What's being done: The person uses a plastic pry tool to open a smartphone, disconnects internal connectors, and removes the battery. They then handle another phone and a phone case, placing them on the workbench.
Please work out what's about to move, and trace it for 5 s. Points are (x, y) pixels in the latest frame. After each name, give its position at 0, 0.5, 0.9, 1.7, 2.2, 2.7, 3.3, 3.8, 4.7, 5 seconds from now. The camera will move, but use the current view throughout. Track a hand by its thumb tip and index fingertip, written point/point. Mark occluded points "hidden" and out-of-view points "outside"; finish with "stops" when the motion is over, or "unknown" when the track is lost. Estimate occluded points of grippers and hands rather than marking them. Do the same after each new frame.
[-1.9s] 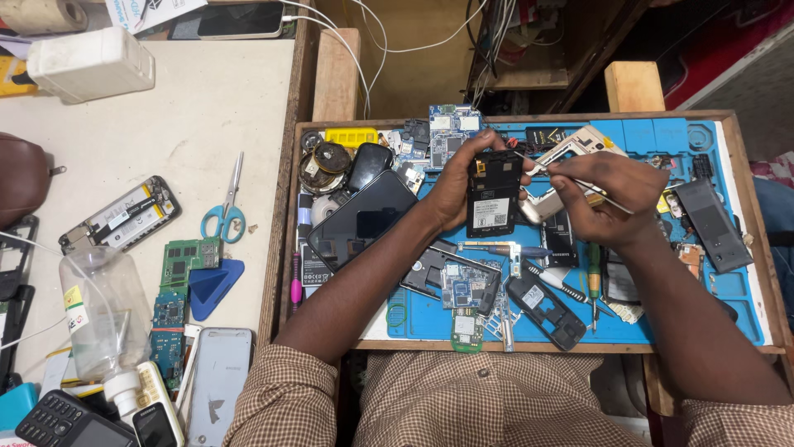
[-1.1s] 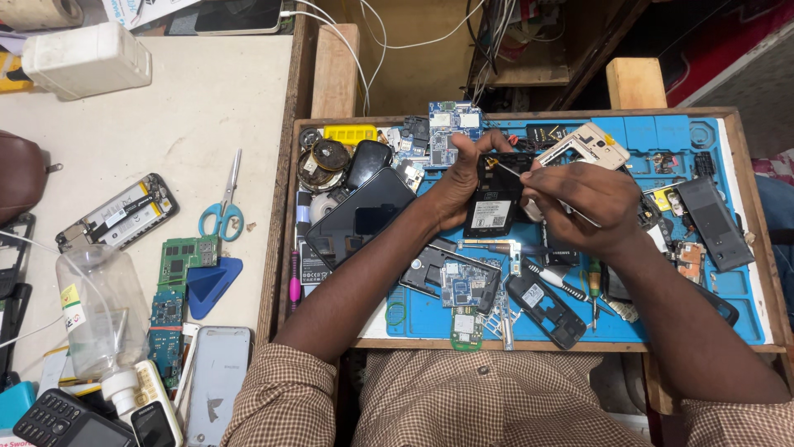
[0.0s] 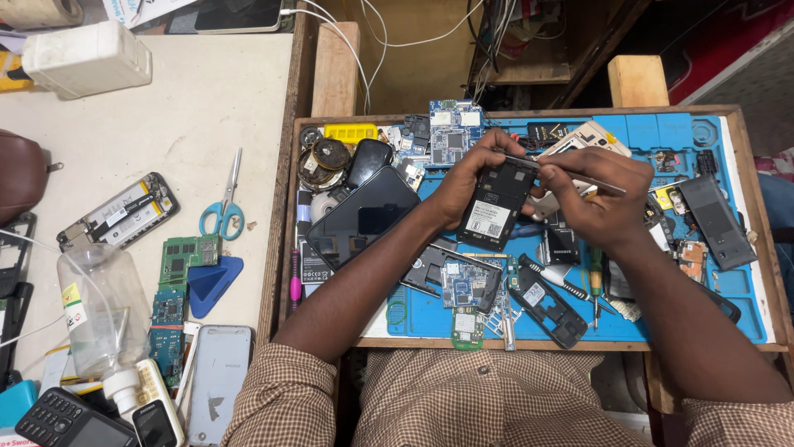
black smartphone with open back: (496, 202) (495, 202) (493, 203) (492, 204) (493, 204) (491, 204) (491, 202) (502, 205) (518, 204) (523, 196)
thin metal tweezers (pry tool): (564, 174) (561, 179) (557, 178) (554, 175) (575, 178) (555, 194) (550, 188) (612, 161) (587, 157) (598, 152)
left hand: (499, 156)/(519, 152) (494, 147)/(519, 154) (490, 139)/(518, 156) (495, 143)/(519, 158) (494, 142)/(517, 157) (490, 138)/(513, 156) (496, 141)/(514, 155) (508, 146)/(504, 140) (503, 140)/(505, 136) (512, 166)/(513, 143)
right hand: (546, 168)/(546, 161) (539, 175)/(539, 168) (538, 177)/(536, 170) (532, 170)/(530, 160) (545, 164)/(541, 163) (531, 183)/(530, 176) (527, 183)/(527, 174) (601, 148)/(585, 153) (545, 172)/(554, 153) (553, 164)/(564, 149)

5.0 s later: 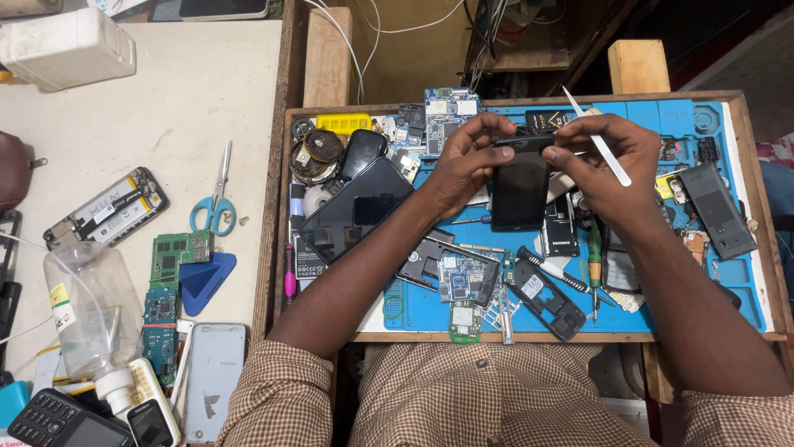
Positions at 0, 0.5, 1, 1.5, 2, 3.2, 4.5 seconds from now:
black smartphone with open back: (520, 185) (519, 187) (513, 184) (519, 167) (535, 162) (499, 126) (493, 126)
thin metal tweezers (pry tool): (597, 138) (591, 141) (589, 143) (581, 154) (597, 152) (570, 164) (580, 159)
left hand: (509, 154)/(509, 130) (513, 155)/(515, 138) (505, 144)/(506, 132) (497, 129)/(493, 119) (514, 174)/(532, 135) (507, 143)/(494, 114) (517, 160)/(507, 133)
right hand: (551, 152)/(562, 136) (545, 154)/(557, 138) (545, 156)/(556, 140) (537, 169)/(553, 161) (562, 148)/(569, 146) (531, 171)/(535, 149) (542, 166)/(547, 152)

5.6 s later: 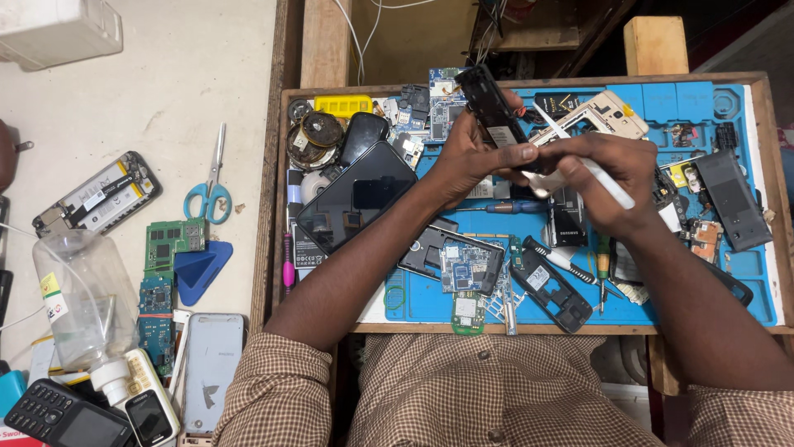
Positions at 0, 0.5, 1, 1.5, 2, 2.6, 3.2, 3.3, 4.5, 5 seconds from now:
black smartphone with open back: (498, 118) (500, 114) (501, 113) (499, 112) (484, 107) (475, 118) (474, 106) (474, 107) (466, 129) (460, 127)
thin metal tweezers (pry tool): (583, 156) (584, 150) (586, 163) (587, 153) (589, 175) (574, 189) (587, 184) (587, 185) (554, 206) (544, 213)
left hand: (528, 150)/(519, 100) (533, 147)/(522, 129) (530, 149)/(512, 114) (530, 148)/(506, 117) (508, 129)/(501, 123) (495, 126)/(485, 111) (499, 118)/(499, 128) (500, 118)/(498, 127) (462, 106)/(504, 94) (446, 103)/(512, 87)
right hand: (565, 159)/(547, 148) (571, 147)/(555, 113) (568, 148)/(553, 126) (573, 144)/(563, 123) (572, 158)/(548, 144) (536, 177)/(540, 163) (553, 167)/(540, 144) (554, 166)/(541, 144) (521, 195)/(506, 181) (515, 206)/(502, 194)

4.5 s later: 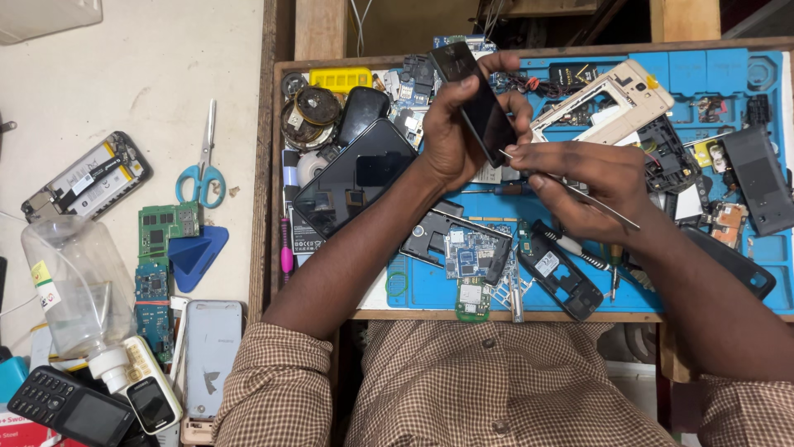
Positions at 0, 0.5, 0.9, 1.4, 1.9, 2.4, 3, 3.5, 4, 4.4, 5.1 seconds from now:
black smartphone with open back: (475, 104) (469, 102) (471, 104) (486, 107) (485, 109) (491, 115) (493, 114) (482, 107) (501, 117) (501, 121) (499, 142)
thin metal tweezers (pry tool): (569, 189) (557, 196) (543, 202) (524, 187) (525, 187) (513, 188) (514, 187) (580, 153) (623, 143) (600, 174) (583, 182)
left hand: (472, 78)/(518, 64) (454, 74)/(528, 56) (460, 75)/(531, 72) (479, 80)/(536, 89) (481, 81)/(531, 92) (491, 86)/(529, 101) (497, 90)/(534, 102) (467, 62)/(547, 61) (496, 84)/(536, 80) (515, 93)/(518, 101) (513, 111)/(522, 115)
right hand: (534, 176)/(518, 162) (526, 189)/(513, 175) (519, 202)/(497, 184) (507, 182)/(500, 174) (514, 181)/(501, 176) (496, 190)/(496, 173) (490, 194)/(497, 172) (566, 146)/(549, 124) (604, 135)/(585, 98) (565, 148)/(558, 125) (532, 173)/(534, 164)

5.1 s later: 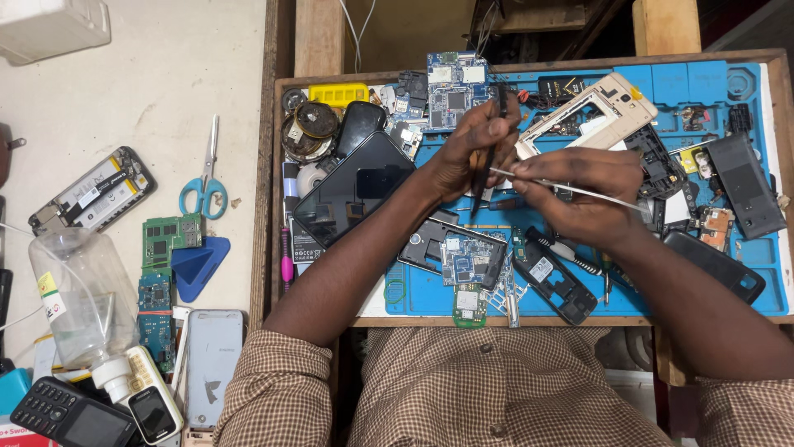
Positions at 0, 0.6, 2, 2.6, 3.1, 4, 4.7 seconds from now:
black smartphone with open back: (489, 151) (492, 157) (496, 160) (494, 158) (491, 155) (477, 139) (494, 154)
thin metal tweezers (pry tool): (569, 189) (563, 185) (557, 198) (546, 204) (537, 203) (563, 197) (542, 197)
left hand: (501, 123)/(511, 125) (481, 99)/(549, 132) (510, 109)/(539, 140) (512, 106)/(540, 138) (507, 99)/(533, 135) (469, 81)/(513, 106) (493, 99)/(558, 111)
right hand: (521, 181)/(523, 172) (512, 173)/(512, 160) (510, 175)/(511, 166) (517, 176)/(505, 166) (513, 172)/(502, 159) (526, 156)/(530, 144) (515, 184)/(508, 169)

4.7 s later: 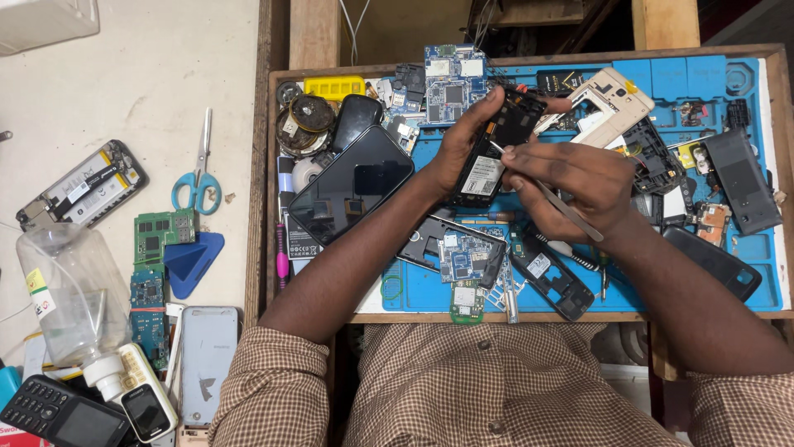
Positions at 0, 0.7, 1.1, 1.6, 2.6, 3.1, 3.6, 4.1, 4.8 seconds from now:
black smartphone with open back: (496, 147) (501, 150) (506, 151) (502, 153) (498, 160) (494, 157) (495, 165) (499, 183) (493, 170)
thin metal tweezers (pry tool): (546, 191) (571, 186) (582, 164) (583, 160) (580, 169) (575, 164) (599, 150) (614, 136) (607, 159)
left hand: (497, 89)/(563, 101) (515, 103)/(553, 103) (505, 100)/(549, 118) (500, 91)/(531, 140) (505, 95)/(530, 152) (502, 92)/(541, 142) (518, 106)/(539, 154) (539, 129)/(542, 181) (519, 108)/(537, 157)
right hand: (518, 178)/(511, 162) (540, 168)/(526, 165) (549, 158)/(533, 154) (552, 154)/(547, 143) (544, 159)/(536, 152) (541, 158)/(543, 147) (562, 151)/(564, 141) (567, 148)/(570, 144) (542, 155)/(542, 146)

